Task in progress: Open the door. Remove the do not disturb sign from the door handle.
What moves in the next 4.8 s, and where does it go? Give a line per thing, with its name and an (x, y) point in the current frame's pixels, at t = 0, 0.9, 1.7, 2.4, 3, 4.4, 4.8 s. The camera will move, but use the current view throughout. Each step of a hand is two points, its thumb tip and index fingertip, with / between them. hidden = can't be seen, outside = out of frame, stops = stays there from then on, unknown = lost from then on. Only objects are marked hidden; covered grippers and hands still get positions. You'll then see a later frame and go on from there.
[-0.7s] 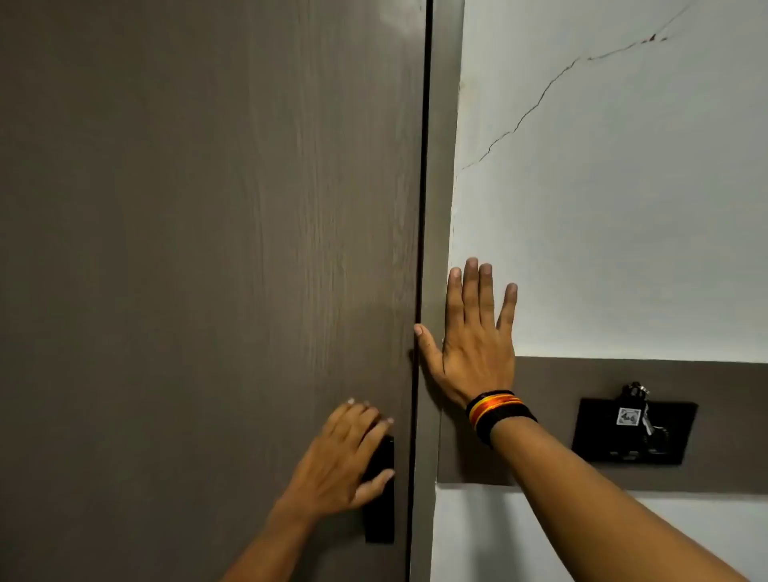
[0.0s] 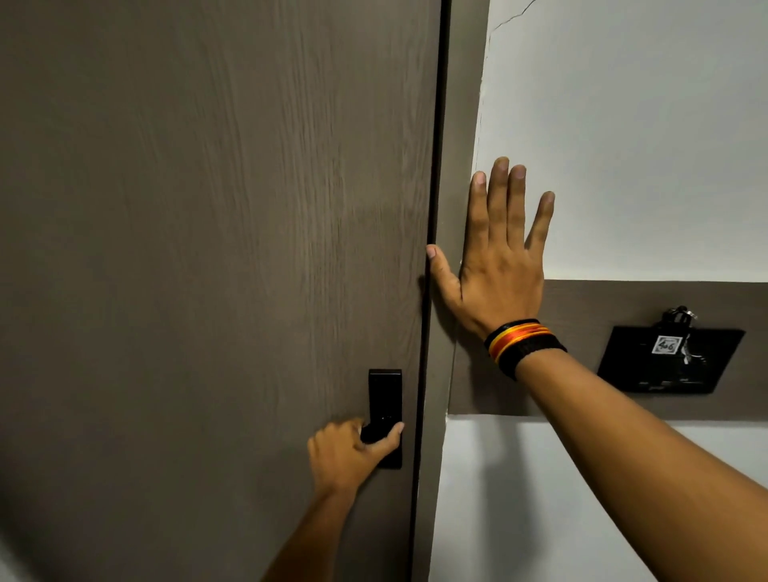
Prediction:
brown wooden door with black lever handle: (216, 264) (198, 257) (140, 341) outside outside (97, 434) (177, 404)
white do not disturb sign: hidden hidden outside outside outside (437, 538) (475, 499)
left hand: (403, 425)/(366, 439) (398, 465)/(376, 505) outside outside outside outside outside
right hand: (434, 237)/(489, 172) (452, 246)/(483, 184) outside/(366, 571) outside outside (412, 504)/(442, 524) (442, 470)/(477, 479)

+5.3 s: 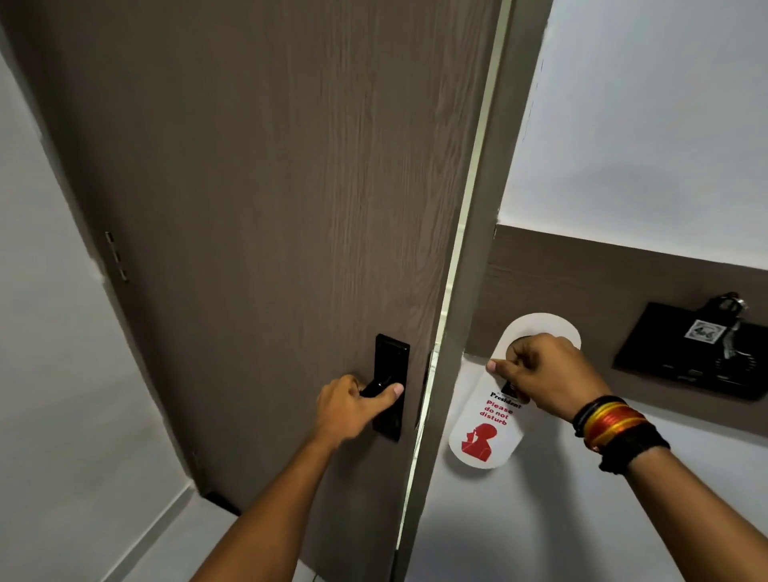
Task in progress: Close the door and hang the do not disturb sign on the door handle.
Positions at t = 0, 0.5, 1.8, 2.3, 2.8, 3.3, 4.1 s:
brown wooden door with black lever handle: (276, 246) (293, 241) (292, 238) (258, 229) (258, 229) (258, 229) hidden
white do not disturb sign: (509, 392) (518, 368) (499, 362) (477, 353) (520, 371) (748, 497) outside
left hand: (398, 388)/(355, 402) (418, 357)/(380, 377) (426, 350)/(376, 358) (445, 356)/(439, 362) (486, 373)/(488, 383) (708, 487)/(715, 499) outside
right hand: (489, 360)/(513, 386) (500, 337)/(523, 363) (479, 332)/(500, 357) (464, 314)/(481, 338) (573, 394)/(564, 385) outside outside

